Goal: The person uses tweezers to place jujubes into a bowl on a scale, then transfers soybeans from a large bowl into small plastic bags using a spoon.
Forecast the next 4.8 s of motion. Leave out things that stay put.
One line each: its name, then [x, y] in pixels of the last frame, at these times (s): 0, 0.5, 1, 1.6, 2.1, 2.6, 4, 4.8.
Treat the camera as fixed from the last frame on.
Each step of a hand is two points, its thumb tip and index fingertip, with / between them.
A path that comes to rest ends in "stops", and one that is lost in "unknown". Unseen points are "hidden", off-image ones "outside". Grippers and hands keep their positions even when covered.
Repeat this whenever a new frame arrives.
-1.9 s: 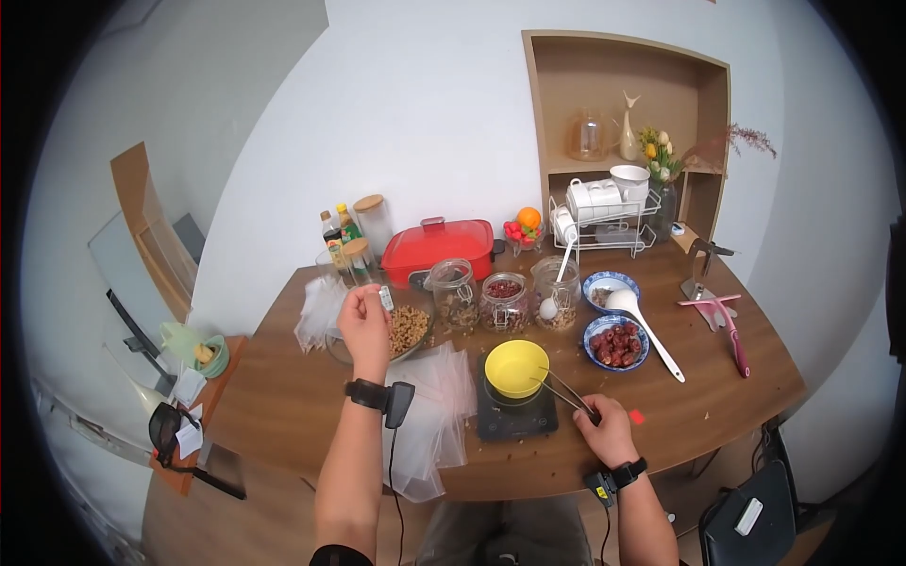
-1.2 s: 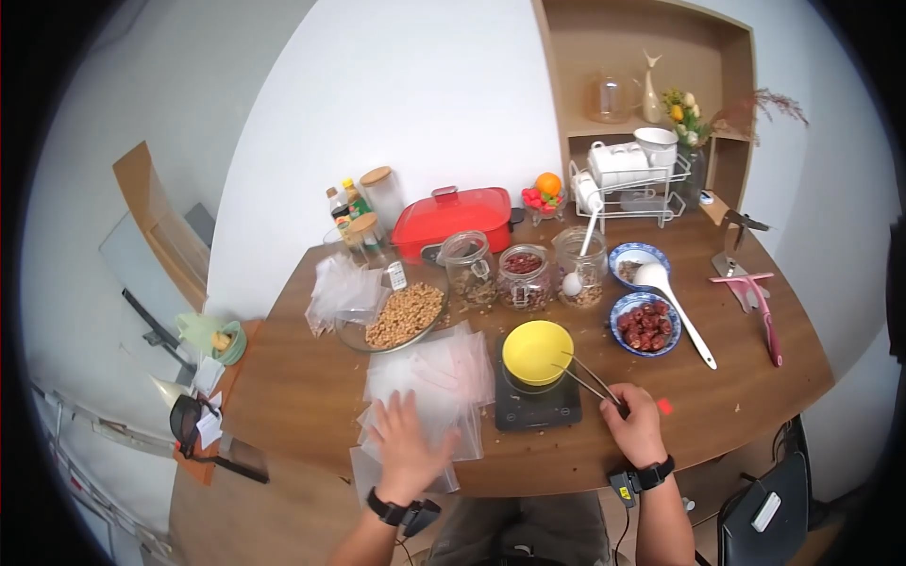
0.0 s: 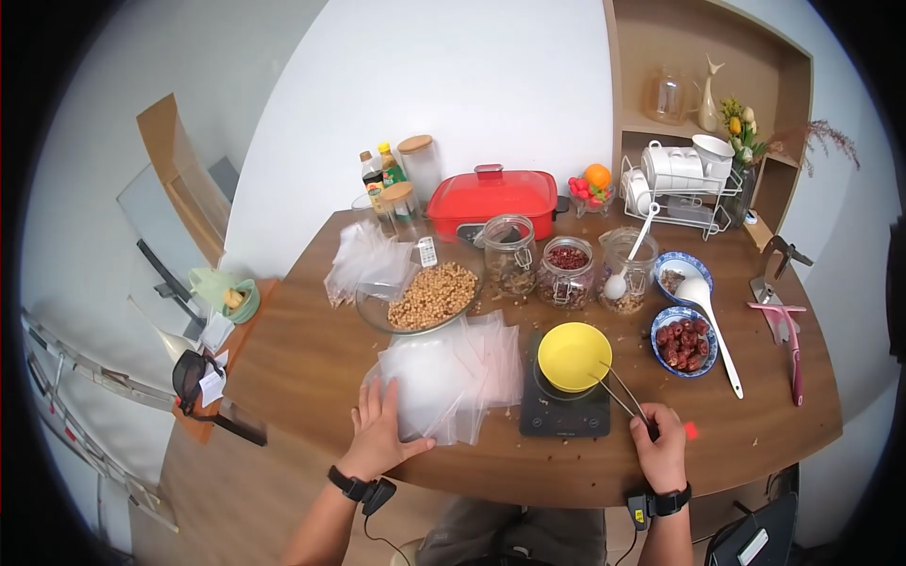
left hand: [433, 447]/[392, 381] [445, 447]/[417, 383] [441, 404]/[436, 362] [492, 354]/[477, 325] [490, 378]/[480, 351] [488, 393]/[478, 361] stops

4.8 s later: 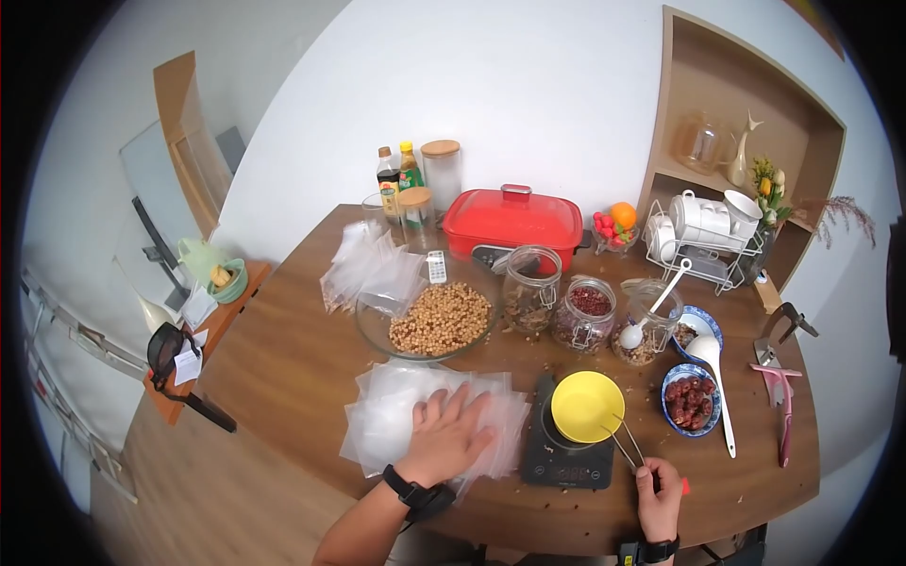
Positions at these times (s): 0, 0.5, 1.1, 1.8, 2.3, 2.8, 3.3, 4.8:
clear plastic zip bag: hidden hidden hidden hidden [357, 264] [354, 270] [328, 291] [471, 521]
left hand: [490, 434]/[483, 397] [490, 433]/[482, 396] [476, 428]/[471, 389] [371, 288]/[358, 265] [358, 290]/[355, 277] [358, 294]/[356, 291] [321, 301]/[317, 290] [447, 547]/[457, 516]
right hand: [641, 469]/[643, 470] [637, 473]/[642, 471] [635, 474]/[643, 466] [637, 473]/[643, 467] [639, 470]/[643, 465] [639, 469]/[643, 465] [642, 467]/[644, 463] [505, 549]/[505, 536]

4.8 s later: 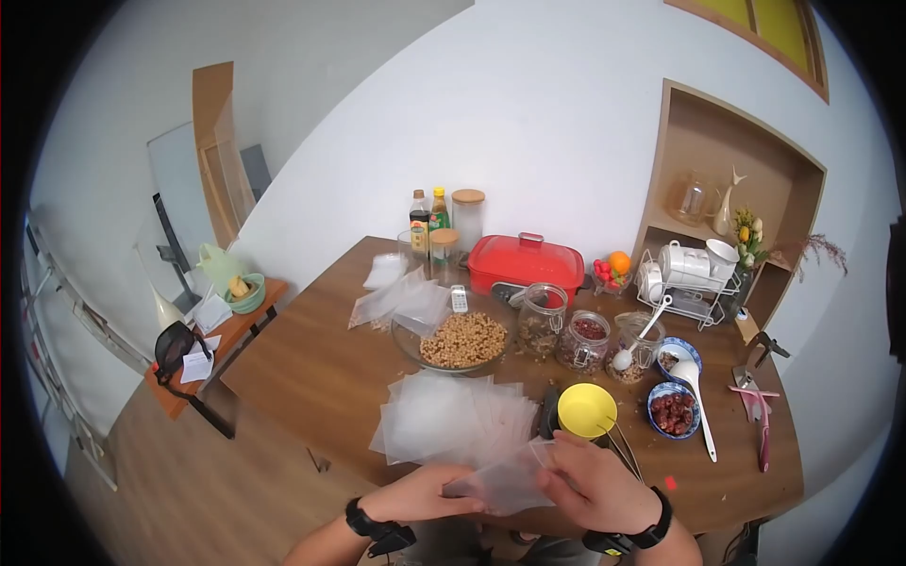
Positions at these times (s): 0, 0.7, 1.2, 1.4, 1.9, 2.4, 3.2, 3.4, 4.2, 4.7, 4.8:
clear plastic zip bag: [504, 480] [497, 448] [426, 311] [443, 308] [451, 298] [430, 296] [446, 414] [449, 410] hidden hidden hidden
left hand: [480, 510]/[485, 488] [442, 443]/[470, 448] [408, 311]/[413, 319] [437, 302]/[433, 310] [440, 286]/[434, 294] [410, 286]/[409, 295] [433, 415]/[419, 393] [463, 437]/[450, 414] [532, 397]/[523, 403] [531, 410]/[522, 413] [531, 410]/[522, 413]
right hand: [539, 484]/[538, 475] [541, 481]/[536, 412] [648, 418]/[652, 403] [646, 419]/[653, 403] [648, 421]/[655, 403] [642, 421]/[648, 405] [643, 420]/[647, 407] [646, 444]/[653, 426] [643, 452]/[642, 446] stops

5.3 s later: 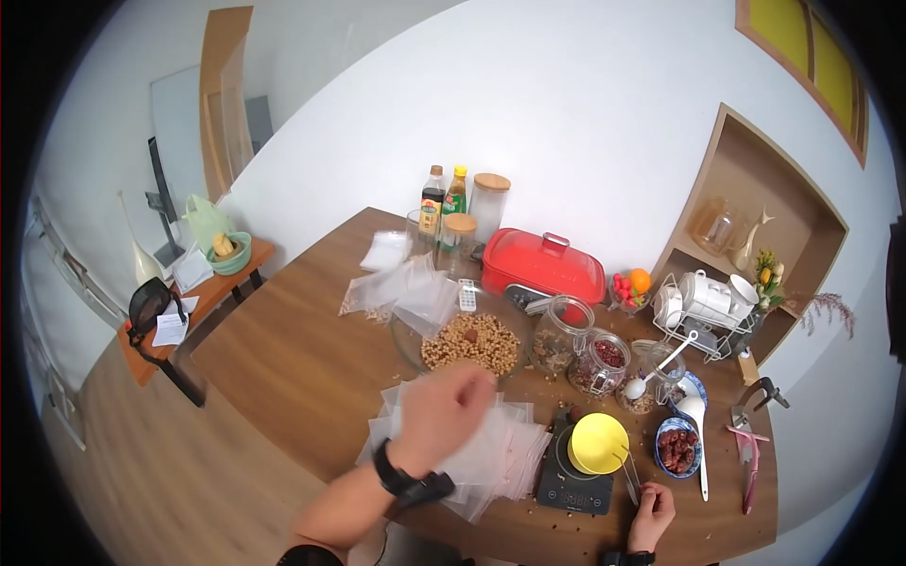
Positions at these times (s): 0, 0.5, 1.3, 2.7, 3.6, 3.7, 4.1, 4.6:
clear plastic zip bag: [379, 287] [382, 285] [357, 293] [548, 549] [552, 536] [549, 533] [525, 536] [521, 539]
left hand: [486, 380]/[485, 380] [405, 299]/[384, 278] [341, 278]/[337, 283] [560, 556]/[539, 541] [503, 558]/[522, 534] [498, 551]/[517, 534] [487, 555]/[505, 544] [492, 551]/[508, 535]
right hand: [651, 489]/[645, 490] [655, 490]/[649, 491] [660, 491]/[654, 491] [581, 562]/[591, 559] [628, 537]/[619, 534] [621, 538]/[611, 534] [596, 549]/[587, 547] [585, 558]/[578, 546]

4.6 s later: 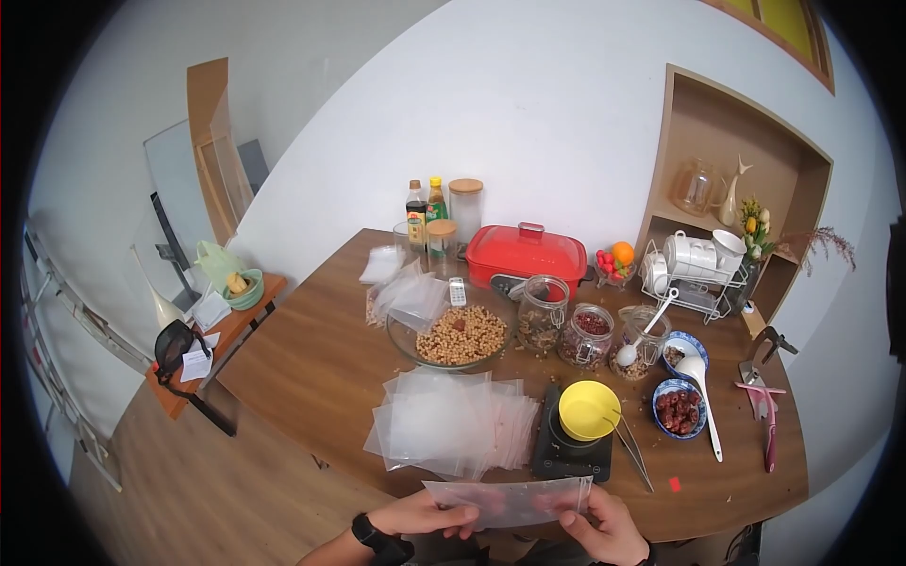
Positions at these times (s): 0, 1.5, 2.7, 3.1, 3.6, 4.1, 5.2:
clear plastic zip bag: [508, 502] [516, 497] [436, 430] [404, 346] [435, 310] [441, 289] [422, 414]
left hand: [476, 512]/[498, 500] [478, 499]/[499, 487] [410, 422]/[432, 426] [374, 354]/[388, 356] [418, 310]/[419, 317] [423, 282]/[420, 290] [385, 407]/[366, 390]
right hand: [561, 514]/[556, 503] [557, 523]/[550, 512] [572, 460]/[563, 455] stops

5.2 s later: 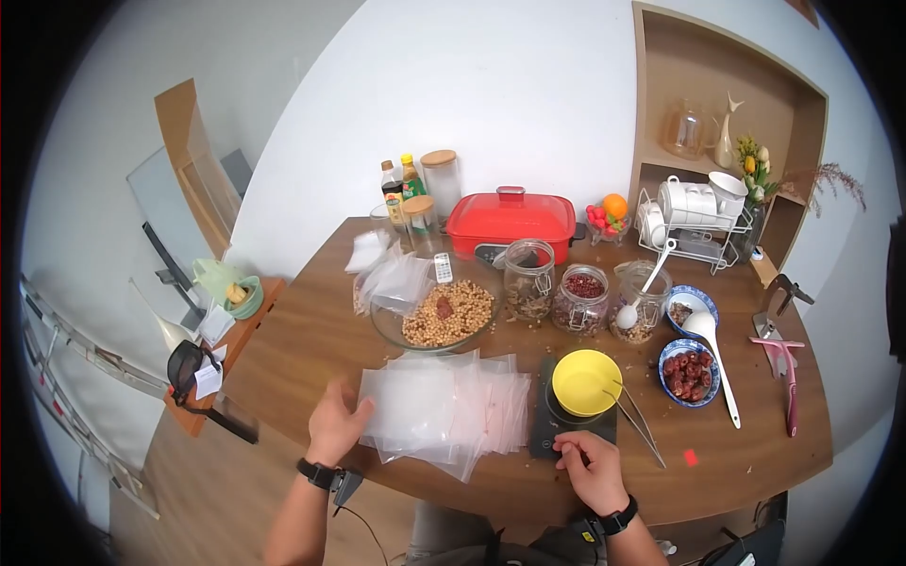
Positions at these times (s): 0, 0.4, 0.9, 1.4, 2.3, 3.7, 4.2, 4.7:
left hand: [372, 399]/[352, 383] [451, 411]/[421, 369] [462, 426]/[431, 384] [440, 417]/[425, 399] [443, 427]/[441, 424] unknown

